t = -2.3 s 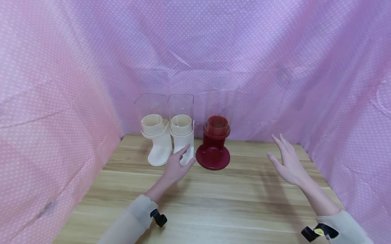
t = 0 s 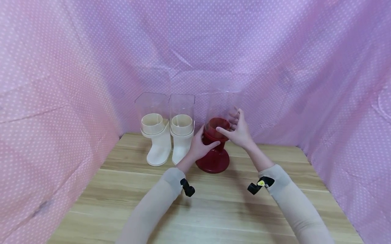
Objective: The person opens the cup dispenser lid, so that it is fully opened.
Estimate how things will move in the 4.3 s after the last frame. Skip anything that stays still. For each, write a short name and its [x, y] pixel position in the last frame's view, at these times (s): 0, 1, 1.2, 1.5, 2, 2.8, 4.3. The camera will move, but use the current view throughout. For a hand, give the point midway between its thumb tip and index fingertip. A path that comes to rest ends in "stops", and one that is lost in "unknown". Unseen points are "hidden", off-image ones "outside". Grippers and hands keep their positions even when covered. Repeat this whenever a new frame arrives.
red cup dispenser base: [215, 146] [220, 158] [218, 164] [216, 172] [217, 175] [215, 182] [213, 182]
clear round dispenser lid: [222, 112] [230, 116] [229, 121] [228, 127] [225, 133] [225, 141] [223, 141]
left hand: [214, 132] [213, 142] [212, 147] [209, 155] [207, 161] [207, 169] [205, 166]
right hand: [226, 117] [232, 128] [231, 132] [229, 140] [227, 148] [227, 157] [227, 157]

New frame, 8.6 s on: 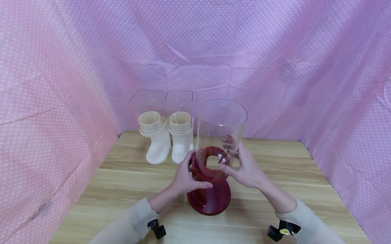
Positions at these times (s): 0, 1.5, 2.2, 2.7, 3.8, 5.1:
clear round dispenser lid: [219, 138] [220, 136] [222, 134] [262, 102] [255, 116] [244, 135]
right hand: [221, 150] [222, 137] [225, 133] [263, 102] [253, 118] [244, 136]

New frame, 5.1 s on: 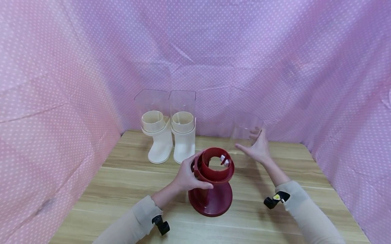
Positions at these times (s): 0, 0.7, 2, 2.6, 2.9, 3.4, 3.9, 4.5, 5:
red cup dispenser base: [213, 181] [213, 181] [211, 179] [211, 178] [211, 179] [212, 178] [214, 175] [213, 174] [211, 173]
left hand: [210, 168] [210, 168] [206, 166] [206, 163] [203, 160] [205, 161] [207, 155] [213, 159] [210, 157]
right hand: [246, 136] [244, 140] [250, 128] stops

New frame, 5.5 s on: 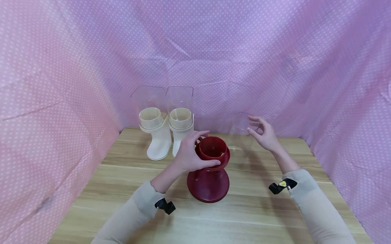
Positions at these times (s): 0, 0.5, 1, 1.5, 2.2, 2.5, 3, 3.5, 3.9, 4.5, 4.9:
red cup dispenser base: [210, 169] [209, 169] [210, 150] [210, 139] [214, 135] [215, 135] [211, 129] stops
white cup dispenser with clear square lid: [181, 125] [181, 125] [181, 125] [181, 125] [181, 125] [181, 125] [181, 125] [181, 125] [181, 124] [182, 130] [198, 141]
left hand: [213, 148] [214, 146] [215, 127] [215, 116] [218, 114] [217, 114] [210, 116] [173, 106] [172, 105] [172, 108] [185, 124]
right hand: [248, 125] [249, 124] [249, 124] [251, 123] [255, 123] [257, 123] [258, 117] [211, 109] [188, 109] [191, 112] [211, 125]

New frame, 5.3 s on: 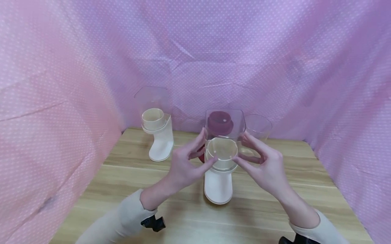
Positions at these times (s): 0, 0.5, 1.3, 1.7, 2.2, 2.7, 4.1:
white cup dispenser with clear square lid: [222, 159] [227, 168] [226, 168] [223, 167] [222, 166] stops
left hand: [209, 146] [217, 159] [212, 149] [209, 152] [205, 142] [205, 144] [209, 153]
right hand: [239, 148] [245, 163] [239, 153] [236, 152] [239, 148] [237, 146] [242, 146]

